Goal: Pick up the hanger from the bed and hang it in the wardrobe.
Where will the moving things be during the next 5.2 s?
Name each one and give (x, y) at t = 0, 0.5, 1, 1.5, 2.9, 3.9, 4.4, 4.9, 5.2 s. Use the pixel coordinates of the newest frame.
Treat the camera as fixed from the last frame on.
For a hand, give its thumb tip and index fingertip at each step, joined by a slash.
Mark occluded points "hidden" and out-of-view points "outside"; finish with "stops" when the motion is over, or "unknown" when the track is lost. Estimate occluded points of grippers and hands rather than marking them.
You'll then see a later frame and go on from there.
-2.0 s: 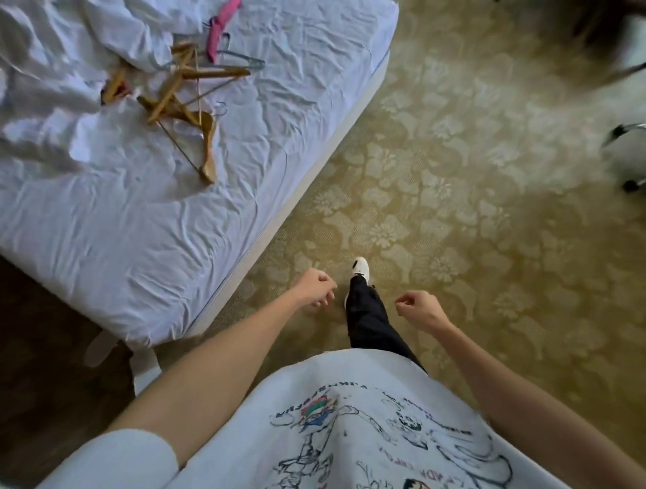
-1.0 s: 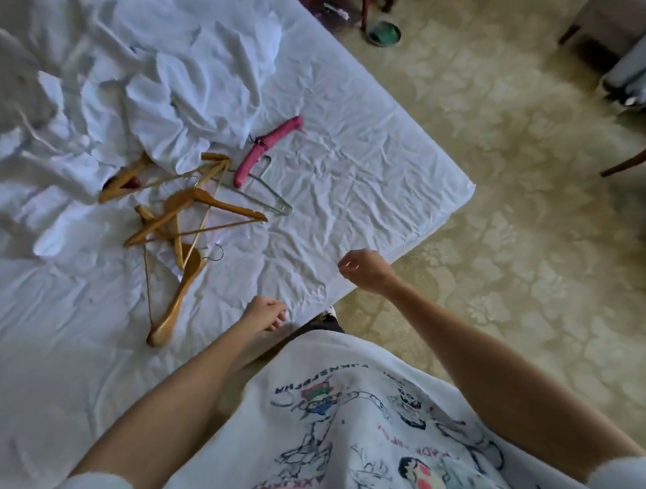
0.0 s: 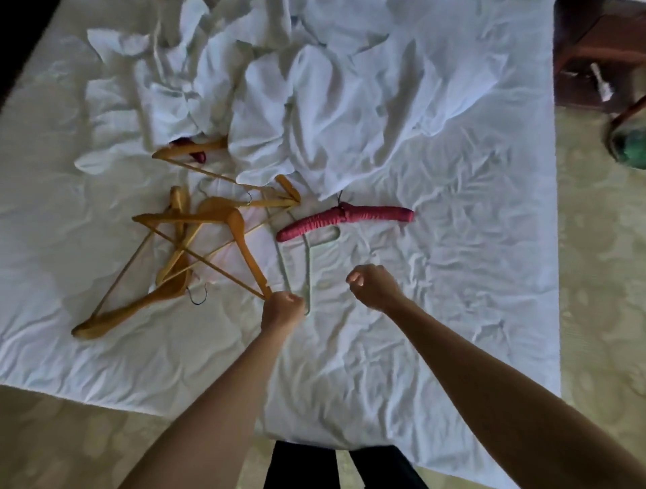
red padded satin hanger: (345, 214) (345, 214) (342, 213) (370, 241) (376, 297) outside hidden hidden hidden
pale green plastic hanger: (298, 254) (298, 254) (296, 246) (295, 258) (341, 299) outside hidden hidden hidden
left hand: (297, 300)/(302, 311) (314, 258)/(307, 269) (321, 259)/(309, 267) (313, 273)/(311, 284) (348, 299)/(356, 321) outside unknown
right hand: (355, 284)/(346, 285) (307, 210)/(316, 229) (356, 221)/(364, 209) (376, 268)/(388, 267) (381, 313)/(374, 327) outside unknown

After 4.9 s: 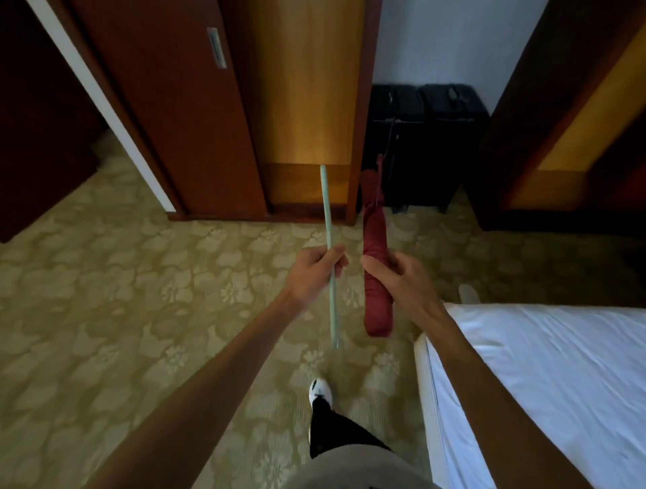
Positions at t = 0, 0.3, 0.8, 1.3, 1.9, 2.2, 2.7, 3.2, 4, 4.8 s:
red padded satin hanger: (374, 242) (310, 128) (258, 64) outside outside outside outside outside outside hidden
pale green plastic hanger: (330, 247) (284, 142) (240, 76) outside outside outside outside outside outside hidden
left hand: (341, 246)/(347, 270) (292, 136)/(294, 161) (245, 70)/(249, 92) outside/(245, 8) outside outside outside outside outside (313, 53)/(306, 51)
right hand: (361, 257)/(365, 265) (300, 139)/(303, 146) (253, 73)/(257, 81) outside/(253, 10) outside outside outside outside outside (313, 43)/(311, 44)

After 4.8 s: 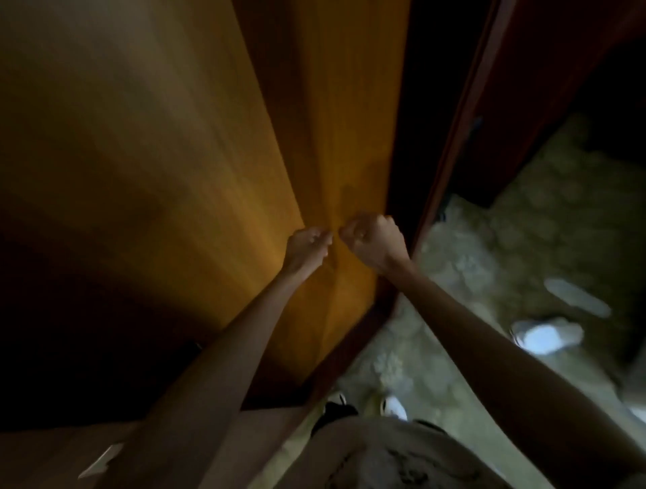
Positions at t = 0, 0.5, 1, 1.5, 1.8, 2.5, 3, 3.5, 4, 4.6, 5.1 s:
left hand: (328, 237)/(328, 250) (421, 377)/(414, 386) outside outside outside outside outside outside outside outside outside
right hand: (343, 233)/(343, 238) (432, 411)/(430, 418) outside outside outside unknown

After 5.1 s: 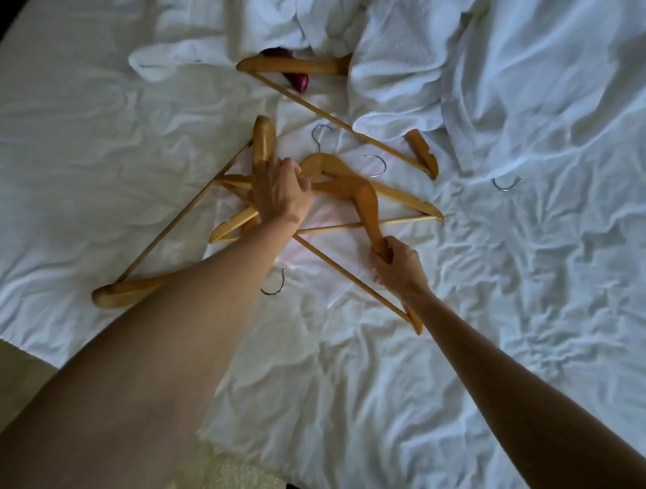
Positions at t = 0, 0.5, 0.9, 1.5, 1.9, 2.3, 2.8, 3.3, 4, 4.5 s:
darker wooden hanger: (353, 212) (407, 240) (525, 276) hidden hidden hidden hidden hidden hidden hidden
light slim wooden hanger: (323, 179) (324, 188) (319, 207) outside hidden hidden hidden hidden hidden hidden
left hand: (301, 177)/(299, 172) (309, 194)/(295, 202) (331, 228)/(319, 248) outside unknown
right hand: (376, 255)/(376, 261) (426, 270)/(436, 282) (524, 297)/(516, 335) unknown

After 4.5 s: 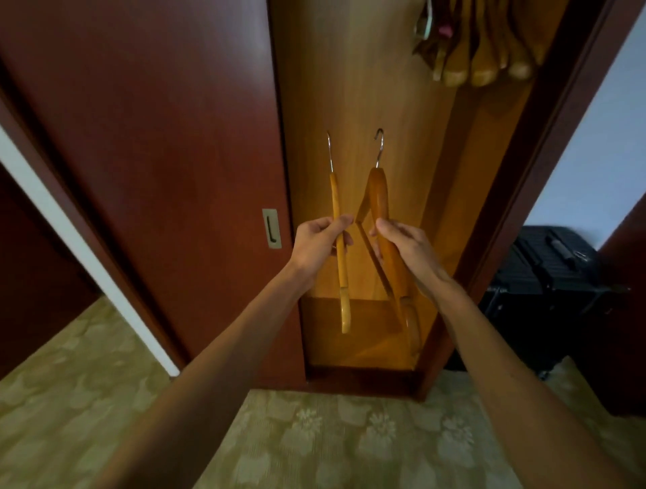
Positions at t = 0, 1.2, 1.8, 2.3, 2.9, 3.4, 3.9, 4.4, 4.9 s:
darker wooden hanger: (387, 242) (403, 6) (413, 29) (415, 31) hidden hidden hidden hidden hidden
light slim wooden hanger: (340, 242) (384, 11) (396, 30) (405, 34) hidden hidden hidden hidden hidden
left hand: (351, 216)/(351, 241) outside/(396, 0) (408, 9)/(406, 24) (385, 61)/(388, 59) (391, 244)/(391, 248) (390, 364)/(384, 365) outside outside unknown
right hand: (378, 221)/(368, 237) outside/(387, 2) (415, 4)/(406, 17) (416, 57)/(411, 58) (401, 245)/(397, 249) (383, 407)/(377, 404) outside outside unknown

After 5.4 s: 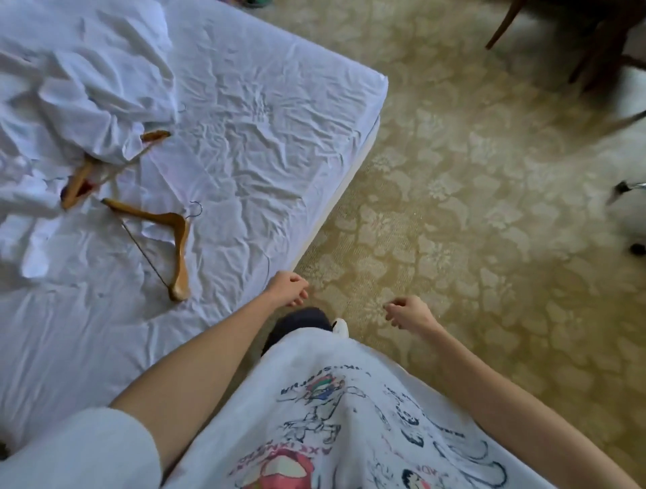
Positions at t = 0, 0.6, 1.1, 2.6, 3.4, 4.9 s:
wide-shouldered wooden hanger: (170, 232) (170, 232) (170, 232) (197, 220) (190, 181) outside
notched wooden hanger: (106, 166) (106, 166) (106, 166) (175, 157) (170, 120) outside
left hand: (303, 284)/(306, 291) (255, 210)/(261, 214) (238, 171)/(243, 169) (210, 211)/(197, 219) (173, 167)/(185, 167) outside
right hand: (388, 306)/(385, 313) (295, 152)/(297, 157) (282, 124)/(285, 126) (206, 165)/(209, 161) (165, 114)/(181, 120) outside

